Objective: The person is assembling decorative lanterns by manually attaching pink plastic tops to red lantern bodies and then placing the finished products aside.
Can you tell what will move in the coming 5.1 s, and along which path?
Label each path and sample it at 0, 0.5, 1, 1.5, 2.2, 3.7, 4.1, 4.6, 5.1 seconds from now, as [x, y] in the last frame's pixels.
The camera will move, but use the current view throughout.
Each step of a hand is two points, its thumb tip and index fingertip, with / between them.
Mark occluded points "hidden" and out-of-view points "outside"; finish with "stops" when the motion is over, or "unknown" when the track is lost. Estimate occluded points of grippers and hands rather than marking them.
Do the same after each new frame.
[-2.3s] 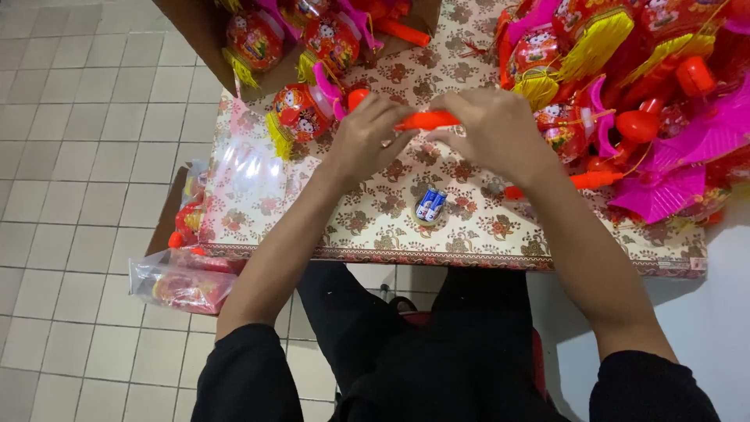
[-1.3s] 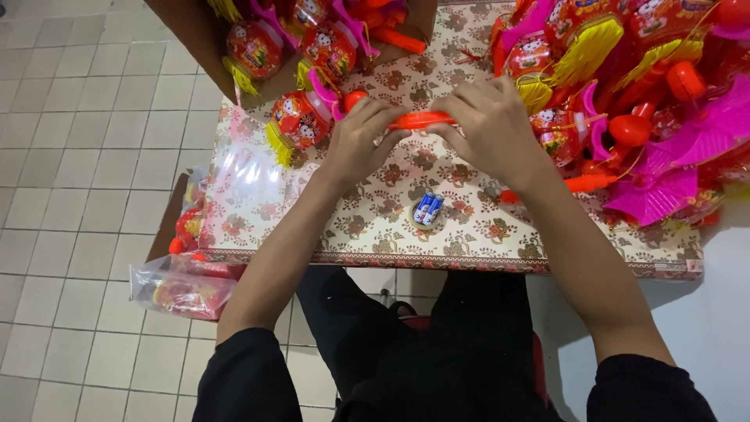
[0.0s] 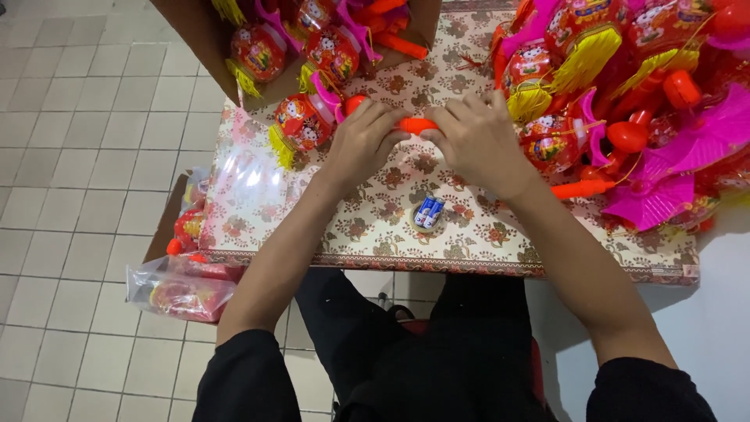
red lantern with pink top: [305, 121] [305, 121] [347, 119] [371, 95] [381, 100] [395, 112] [394, 115] [387, 105] [394, 107]
orange lantern handle: [424, 125] [431, 134] [455, 80] [456, 82] [425, 121] [414, 153] [411, 155] [408, 157] [405, 159]
crumpled white cloth: hidden hidden hidden hidden [471, 129] [450, 143] [444, 103] [421, 140] [452, 115]
left hand: [410, 134]/[408, 115] [414, 132]/[414, 120] [347, 84]/[316, 59] [364, 91]/[346, 76] [368, 97]/[348, 85] [402, 148]/[388, 86] [397, 143]/[383, 83] [381, 131]/[369, 80] [389, 122]/[372, 79]
right hand: [421, 133]/[432, 118] [438, 123]/[446, 151] [456, 102]/[456, 82] [453, 99]/[457, 74] [492, 144]/[474, 130] [439, 132]/[424, 135] [437, 115]/[438, 108] [415, 151]/[422, 116] [450, 109]/[459, 95]

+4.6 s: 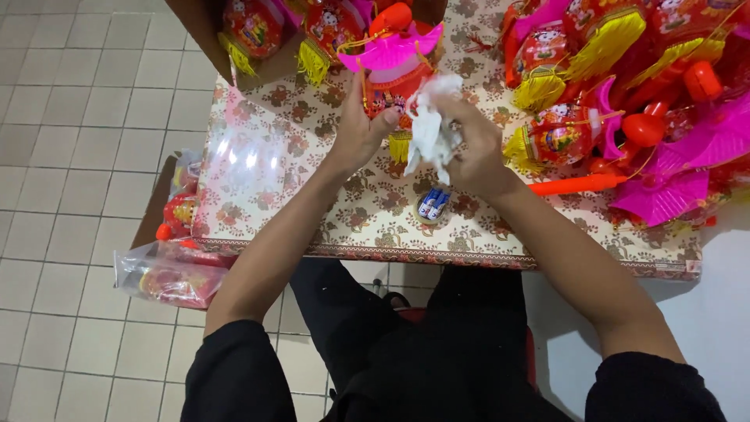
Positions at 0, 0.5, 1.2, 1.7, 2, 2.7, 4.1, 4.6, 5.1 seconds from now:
red lantern with pink top: [396, 87] [403, 90] [399, 89] [398, 84] [402, 88] [398, 90] [407, 95] [417, 118] [419, 97]
orange lantern handle: [416, 144] [413, 146] [411, 151] [406, 151] [406, 148] [446, 74] [453, 78] [473, 70] [495, 61]
crumpled white cloth: [431, 127] [465, 100] [436, 109] [420, 116] [442, 100] [417, 118] [439, 126] [452, 121] [462, 95]
left hand: [391, 115]/[375, 59] [400, 105]/[379, 58] [397, 105]/[368, 64] [393, 101]/[364, 65] [387, 99]/[366, 75] [407, 119]/[387, 84] [378, 113]/[370, 104] [395, 130]/[394, 123] [387, 94]/[409, 80]
right hand: [425, 138]/[434, 100] [463, 93]/[474, 79] [426, 113]/[435, 95] [422, 125]/[425, 115] [448, 105]/[450, 97] [425, 128]/[419, 123] [439, 125]/[445, 123] [470, 110]/[454, 99] [460, 99]/[456, 76]

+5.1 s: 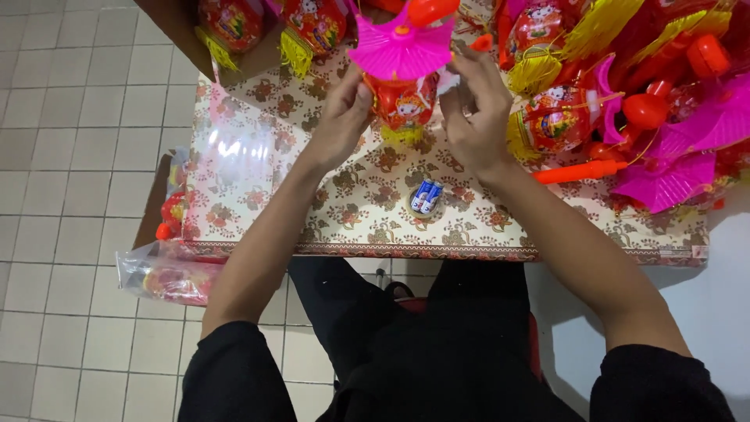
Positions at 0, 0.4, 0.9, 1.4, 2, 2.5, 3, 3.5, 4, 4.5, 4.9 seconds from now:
red lantern with pink top: [402, 87] [384, 81] [382, 69] [409, 86] [387, 65] [397, 74] [389, 82] [401, 87] [400, 83] [408, 85] [420, 93]
orange lantern handle: [480, 45] [460, 36] [452, 50] [482, 57] [444, 47] hidden hidden hidden [412, 33] [416, 38] [431, 49]
crumpled white cloth: [448, 82] [433, 77] [430, 79] [455, 74] [433, 86] [473, 58] [421, 81] [427, 90] [440, 82] [466, 70] [488, 38]
left hand: [367, 86]/[391, 69] [398, 117]/[363, 46] [386, 99]/[361, 41] [394, 114]/[389, 61] [388, 103]/[364, 43] [406, 110]/[385, 62] [407, 115]/[378, 55] [414, 116]/[399, 68] [409, 105]/[407, 68] [413, 117]/[413, 72] [421, 116]/[430, 83]
right hand: [447, 87]/[440, 63] [429, 93]/[423, 86] [425, 99]/[421, 82] [447, 93]/[443, 100] [427, 89]/[433, 105] [471, 75]/[477, 63] [428, 101]/[420, 84] [430, 97]/[427, 87] [447, 87]/[459, 71] [468, 61]/[479, 57] [489, 38]/[500, 30]

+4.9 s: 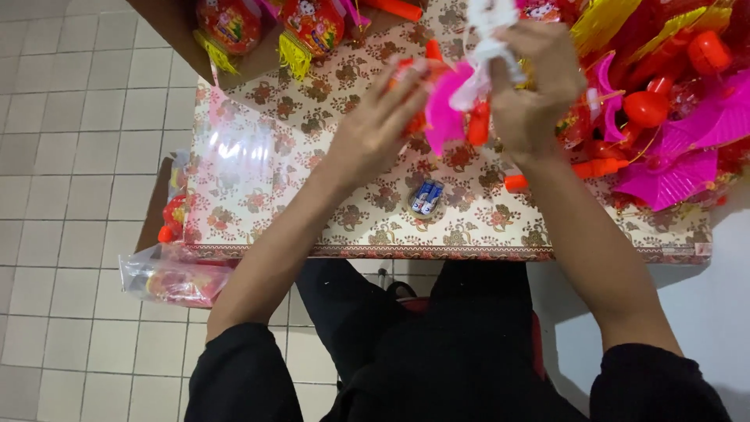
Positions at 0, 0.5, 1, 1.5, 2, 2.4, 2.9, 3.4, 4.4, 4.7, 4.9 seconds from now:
red lantern with pink top: [422, 96] [377, 68] [408, 83] [398, 74] [385, 78] [374, 68] [354, 55] [366, 56] [377, 68] [412, 64] [430, 49]
orange lantern handle: [434, 52] hidden hidden hidden hidden [432, 105] [358, 122] [394, 115] [449, 58] [473, 43] [493, 50]
crumpled white cloth: [490, 41] [469, 60] [463, 78] [468, 53] [456, 54] [468, 48] [439, 65] [450, 41] stops
left hand: [424, 118]/[432, 86] [389, 88]/[368, 54] [417, 114]/[405, 93] [411, 100]/[398, 72] [405, 104]/[383, 77] [395, 97]/[359, 58] [343, 63]/[328, 39] [370, 73]/[328, 35] [349, 76]/[338, 37] [401, 86]/[388, 34] [419, 65]/[374, 30]
right hand: [491, 41]/[502, 33] [483, 55]/[479, 12] [467, 69]/[467, 70] [468, 52]/[477, 44] [455, 63]/[469, 58] [466, 54]/[469, 49] [445, 86]/[443, 69] [395, 131]/[411, 132] [448, 79]/[459, 70] [452, 70]/[484, 23] [458, 70]/[490, 2]

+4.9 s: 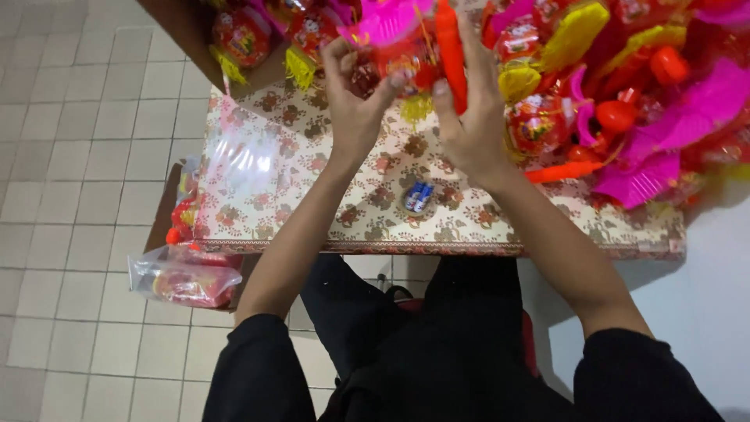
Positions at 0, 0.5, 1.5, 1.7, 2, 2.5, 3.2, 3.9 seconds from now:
red lantern with pink top: [404, 56] [661, 43] [641, 49] [617, 42] stops
orange lantern handle: [451, 56] [727, 58] [669, 89] [643, 91] stops
red lantern with pink top: [316, 33] [316, 33] [316, 33] [316, 33] [316, 33] [321, 32] [290, 82] [249, 145]
orange lantern handle: [395, 26] [395, 26] [395, 26] [395, 26] [395, 26] [395, 26] [387, 65] [390, 113]
left hand: [403, 72]/[363, 43] [605, 88]/[597, 13] [582, 89]/[566, 20] [492, 66]/[484, 27] [371, 50]/[367, 48] [346, 54]/[319, 5] [304, 94]/[256, 44] [233, 157]/[212, 123]
right hand: [437, 76]/[459, 19] [666, 80]/[748, 33] [662, 73]/[692, 42] [615, 71]/[617, 52] [426, 68]/[430, 65] [381, 107]/[380, 97] [387, 111]/[400, 68] [392, 120]/[393, 102]

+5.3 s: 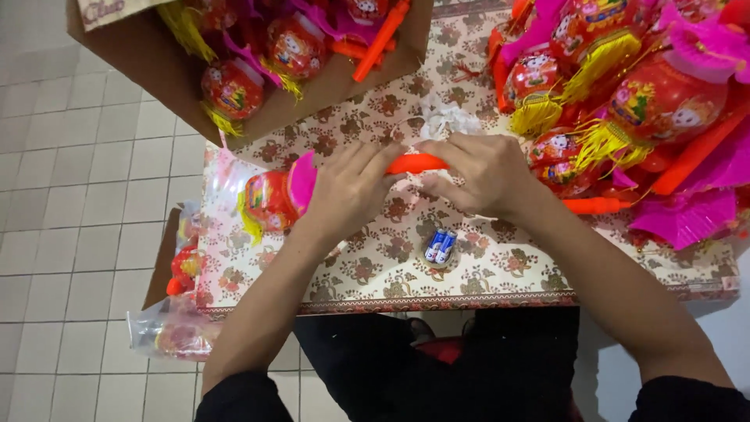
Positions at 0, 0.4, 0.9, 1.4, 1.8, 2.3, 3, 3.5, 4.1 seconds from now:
orange lantern handle: [422, 163] [427, 160] [419, 156] [415, 156] [411, 165] [438, 164] [381, 163] [388, 161] [396, 165]
blue and white batteries: [439, 246] [439, 246] [439, 246] [439, 246] [439, 246] [439, 246] [439, 246] [440, 241] [451, 163]
left hand: [402, 172]/[401, 150] [401, 173]/[392, 157] [395, 168]/[393, 149] [392, 166]/[386, 154] [388, 164]/[380, 173] [388, 159]/[385, 161] [372, 166]/[388, 152] [403, 164]/[406, 142] [413, 178]/[420, 153]
right hand: [420, 181]/[424, 154] [431, 164]/[432, 153] [426, 160]/[429, 148] [419, 162]/[423, 147] [409, 172]/[416, 153] [425, 170]/[432, 143] [431, 186]/[434, 161] [436, 244]/[451, 232] [454, 164]/[460, 145]

